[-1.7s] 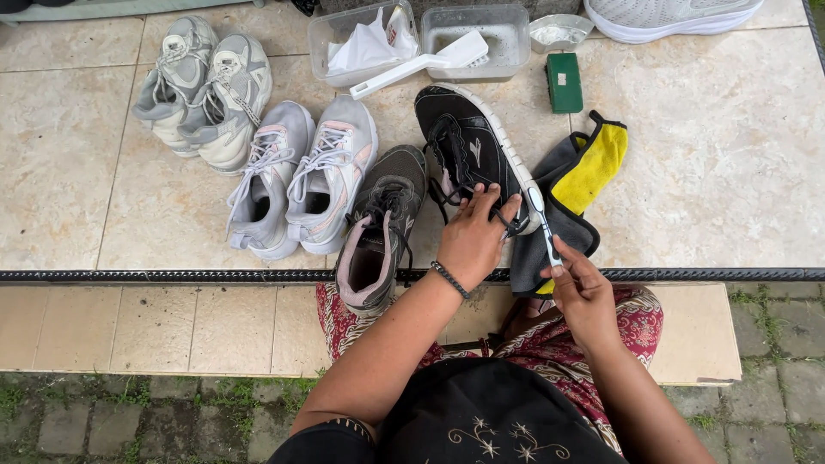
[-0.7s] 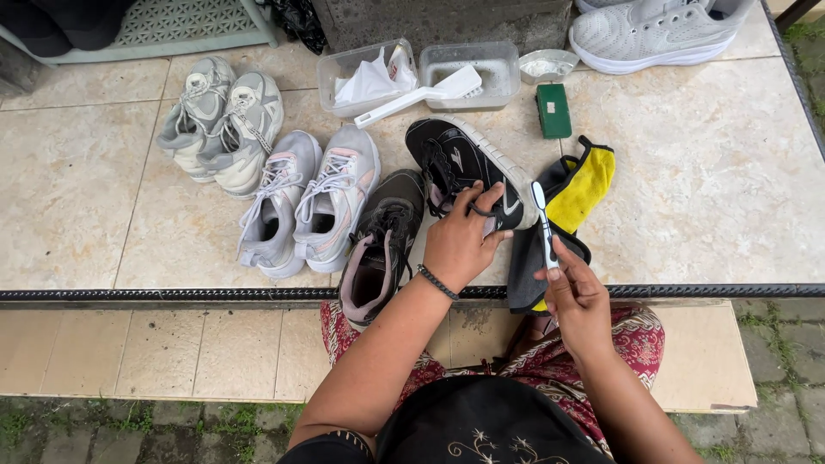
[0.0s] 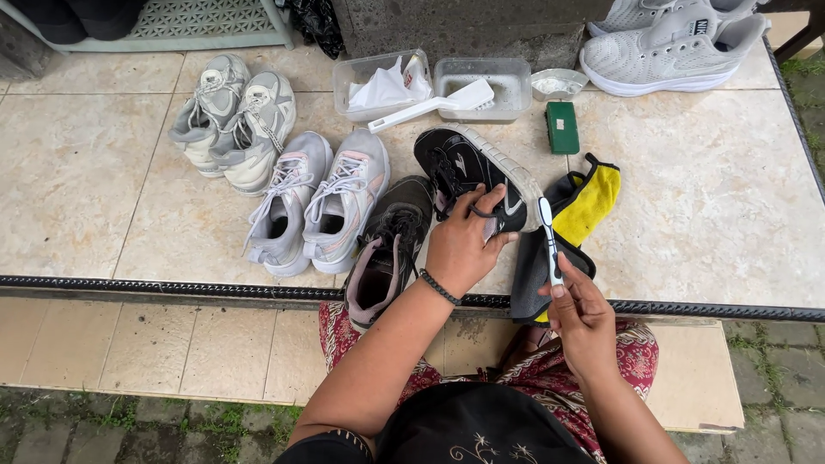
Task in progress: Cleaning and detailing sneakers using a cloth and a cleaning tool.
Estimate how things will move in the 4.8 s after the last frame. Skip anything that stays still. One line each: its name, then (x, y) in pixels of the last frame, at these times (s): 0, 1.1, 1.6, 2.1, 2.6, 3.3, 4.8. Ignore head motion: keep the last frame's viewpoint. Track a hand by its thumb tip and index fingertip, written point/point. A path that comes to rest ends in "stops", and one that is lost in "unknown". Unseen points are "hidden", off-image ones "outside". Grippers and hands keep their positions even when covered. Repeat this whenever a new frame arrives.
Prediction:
black sneaker with white sole: (478, 178) (478, 177) (478, 178) (489, 178) (481, 170) (477, 164) (493, 187)
white and dark toothbrush: (550, 241) (546, 234) (546, 242) (558, 216) (545, 197) (541, 200) (570, 216)
left hand: (516, 235)/(503, 187) (517, 234)/(500, 185) (515, 236)/(500, 188) (529, 220)/(505, 169) (521, 198)/(497, 151) (515, 194)/(490, 151) (537, 240)/(525, 194)
right hand: (558, 287)/(561, 256) (558, 281)/(558, 248) (559, 288)/(559, 256) (565, 263)/(570, 228) (553, 246)/(558, 210) (549, 245)/(553, 210) (585, 265)/(585, 230)

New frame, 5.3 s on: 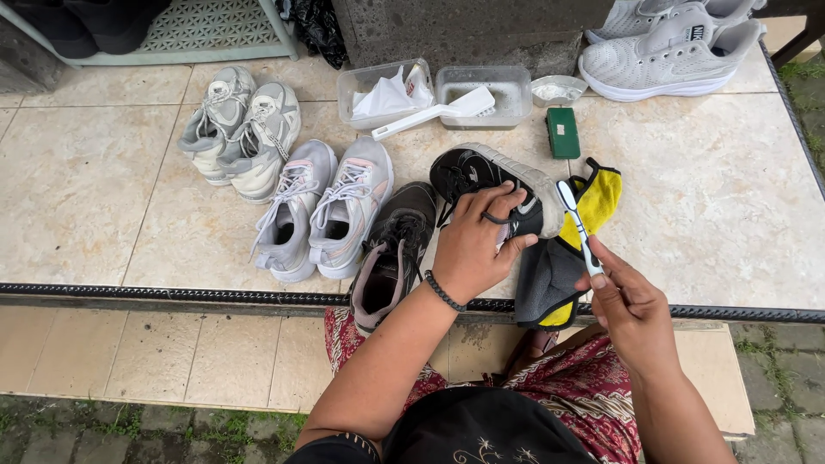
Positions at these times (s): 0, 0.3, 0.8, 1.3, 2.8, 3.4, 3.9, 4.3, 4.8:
black sneaker with white sole: (496, 189) (500, 200) (494, 209) (492, 212) (491, 202) (511, 183) (512, 171) (503, 155) (506, 150)
white and dark toothbrush: (580, 227) (583, 230) (573, 249) (575, 254) (570, 242) (611, 212) (575, 194) (573, 190) (574, 177)
left hand: (535, 237)/(523, 194) (539, 261)/(536, 216) (522, 274)/(530, 233) (513, 279)/(526, 242) (515, 259)/(518, 227) (529, 220)/(509, 183) (524, 196)/(501, 162) (517, 174)/(486, 147) (519, 154)/(494, 122)
right hand: (596, 277)/(593, 241) (604, 279)/(599, 241) (604, 294)/(589, 260) (616, 295)/(594, 264) (603, 283)/(588, 251) (629, 269)/(628, 226) (605, 244)/(594, 205) (600, 242)/(593, 202) (588, 227)/(588, 190)

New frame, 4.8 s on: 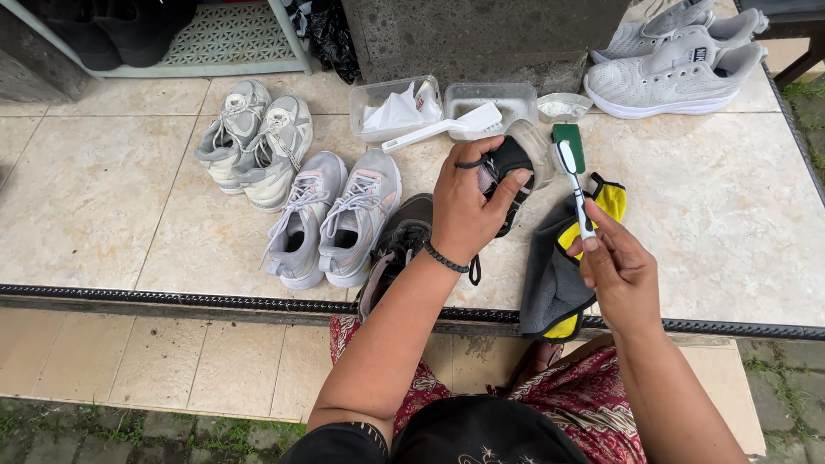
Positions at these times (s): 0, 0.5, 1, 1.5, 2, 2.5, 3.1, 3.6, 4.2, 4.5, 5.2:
black sneaker with white sole: (511, 164) (519, 167) (518, 168) (520, 168) (504, 169) (506, 166) (507, 169) (508, 168) (531, 166) (540, 166) (555, 180)
white and dark toothbrush: (577, 191) (570, 176) (573, 176) (569, 178) (558, 183) (553, 185) (557, 199) (555, 187) (576, 185) (579, 179) (601, 184)
left hand: (523, 167)/(499, 136) (527, 167)/(506, 136) (529, 171)/(504, 142) (531, 167)/(509, 140) (516, 161)/(491, 136) (524, 177)/(493, 137) (523, 177)/(493, 140) (525, 177)/(495, 141) (544, 191)/(519, 151) (548, 192)/(525, 154) (570, 210)/(550, 169)
right hand: (591, 240)/(591, 203) (582, 224)/(586, 187) (580, 227)/(587, 192) (578, 225)/(585, 189) (566, 230)/(570, 195) (564, 230)/(566, 197) (568, 244)/(571, 212) (565, 232)/(569, 199) (594, 231)/(593, 198) (599, 227)/(596, 194) (626, 233)/(618, 197)

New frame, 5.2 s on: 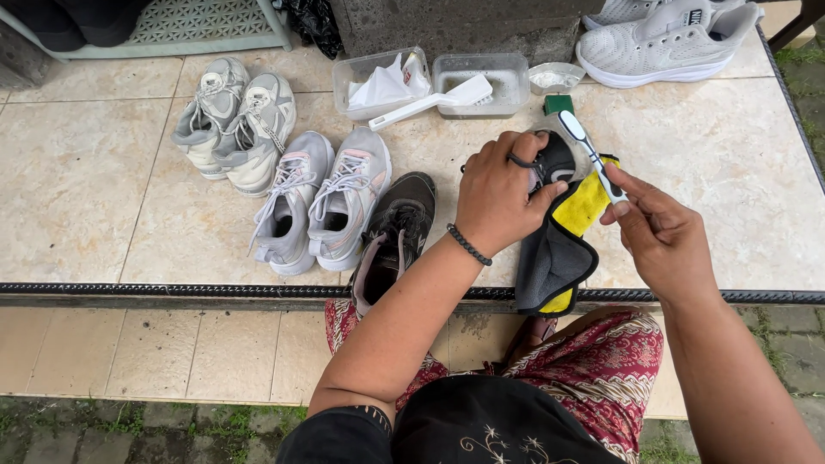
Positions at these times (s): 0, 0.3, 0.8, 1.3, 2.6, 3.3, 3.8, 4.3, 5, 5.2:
black sneaker with white sole: (547, 155) (547, 153) (543, 147) (497, 134) (497, 172) (489, 214) (494, 221) (491, 216) (484, 211) (482, 209)
white and dark toothbrush: (594, 157) (598, 168) (596, 158) (573, 165) (528, 130) (517, 185) (519, 192) (517, 159) (510, 88) (508, 91)
left hand: (563, 185)/(542, 143) (558, 181)/(538, 140) (553, 171)/(528, 133) (514, 134)/(480, 99) (486, 102)/(465, 83) (465, 130)/(459, 136) (469, 134)/(462, 143) (466, 130)/(458, 141) (478, 138)/(461, 136) (477, 140)/(459, 137)
right hand: (620, 207)/(611, 170) (623, 215)/(613, 179) (622, 209)/(614, 172) (592, 213)/(590, 179) (545, 175)/(546, 144) (537, 219)/(529, 193) (541, 227)/(530, 200) (540, 190)/(530, 165) (527, 99)/(514, 92) (528, 99)/(514, 94)

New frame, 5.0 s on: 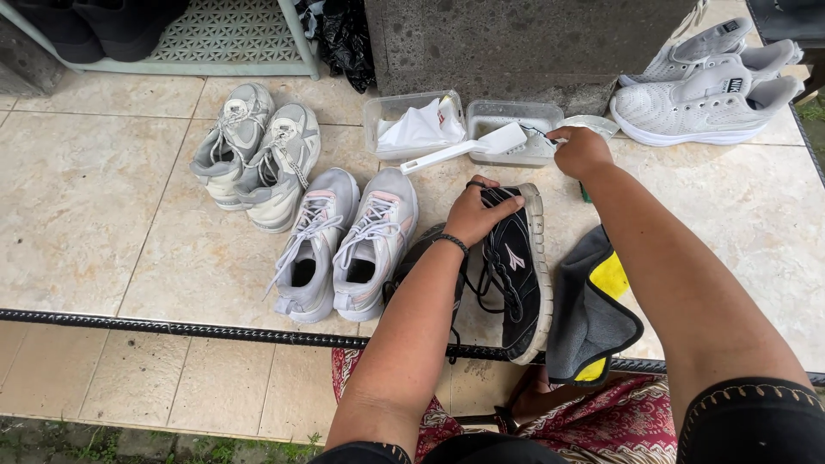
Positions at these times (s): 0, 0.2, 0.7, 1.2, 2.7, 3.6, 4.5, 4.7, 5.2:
white and dark toothbrush: (543, 137) (540, 139) (550, 153) (546, 159) (528, 201) (552, 226) (538, 227) (548, 255) (550, 230)
left hand: (521, 195)/(497, 186) (518, 195)/(495, 186) (521, 197)/(497, 186) (521, 196)/(496, 187) (496, 184)/(485, 182) stops
right hand: (560, 149)/(546, 141) (561, 150)/(546, 143) (570, 185)/(559, 163) (567, 190)/(558, 170) (550, 234)/(542, 210) (578, 258)/(564, 236) (562, 262)/(551, 239) (570, 293)/(559, 267) (577, 264)/(565, 241)

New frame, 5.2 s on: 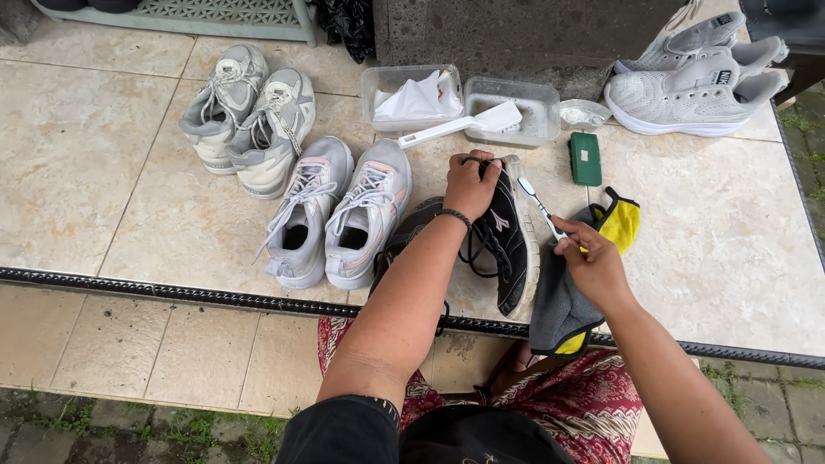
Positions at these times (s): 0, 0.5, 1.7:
white and dark toothbrush: (541, 209) (538, 184) (537, 227)
right hand: (565, 243)/(555, 220) (576, 214)/(555, 196) (560, 263)/(548, 238)

